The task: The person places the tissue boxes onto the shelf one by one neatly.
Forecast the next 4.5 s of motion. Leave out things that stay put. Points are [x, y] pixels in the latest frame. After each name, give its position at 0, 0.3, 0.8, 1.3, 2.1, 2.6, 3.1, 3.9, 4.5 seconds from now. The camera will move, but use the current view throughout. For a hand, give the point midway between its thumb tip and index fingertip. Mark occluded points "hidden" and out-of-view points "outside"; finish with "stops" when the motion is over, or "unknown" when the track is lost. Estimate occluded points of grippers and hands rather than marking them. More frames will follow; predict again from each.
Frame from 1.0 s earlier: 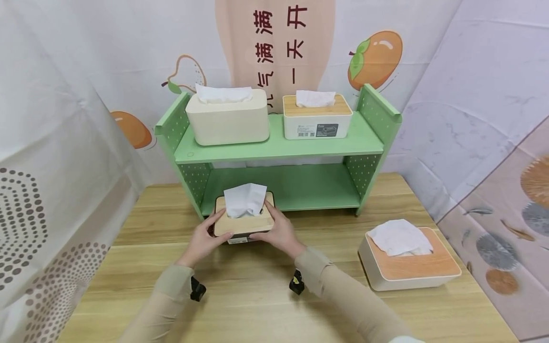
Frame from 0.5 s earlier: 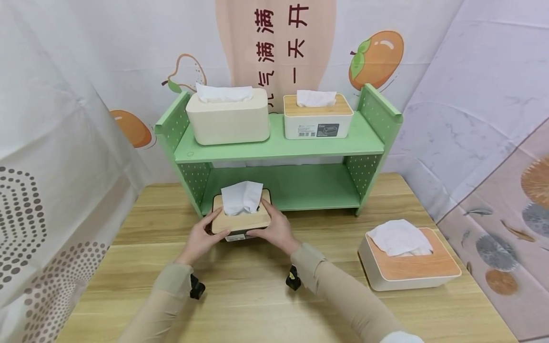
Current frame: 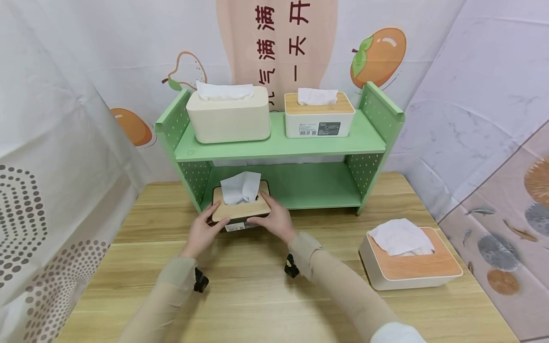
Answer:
black tissue box with wooden lid: [240, 206] [240, 202] [240, 196] [239, 193] [239, 192] [238, 190] [235, 185] [237, 180] [236, 180]
left hand: [221, 210] [221, 206] [220, 201] [219, 199] [232, 219] [232, 218] [230, 209] [231, 201] [237, 207]
right hand: [251, 206] [252, 202] [253, 199] [256, 197] [251, 222] [248, 220] [245, 212] [247, 205] [253, 202]

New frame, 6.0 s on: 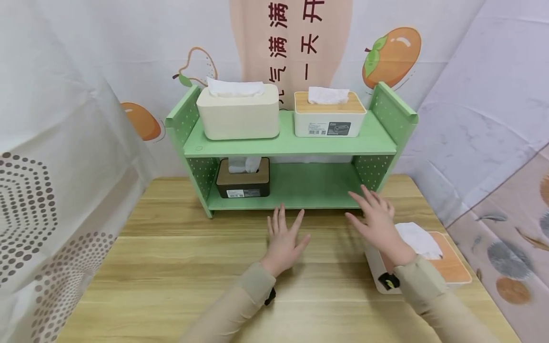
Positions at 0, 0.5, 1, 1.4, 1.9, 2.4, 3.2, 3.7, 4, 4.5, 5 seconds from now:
white tissue box with orange wooden lid: [420, 261] [420, 261] [420, 261] [417, 262] [417, 262] [417, 262] [408, 260] [394, 258] [386, 255] [382, 255] [376, 253]
right hand: [348, 205] [412, 210] [442, 232] [442, 239] [442, 239] [442, 239] [433, 237] [422, 239] [415, 247] [407, 261] [400, 261]

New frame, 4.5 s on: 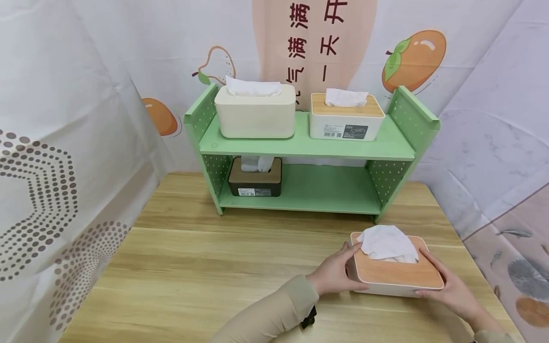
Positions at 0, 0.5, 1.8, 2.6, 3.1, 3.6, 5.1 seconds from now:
white tissue box with orange wooden lid: [395, 263] [388, 261] [340, 206] [336, 200] [335, 192] [335, 186] [335, 182]
left hand: [368, 266] [360, 266] [313, 213] [308, 206] [309, 197] [310, 190] [323, 214]
right hand: [420, 271] [412, 270] [365, 215] [357, 208] [354, 198] [354, 192] [344, 211]

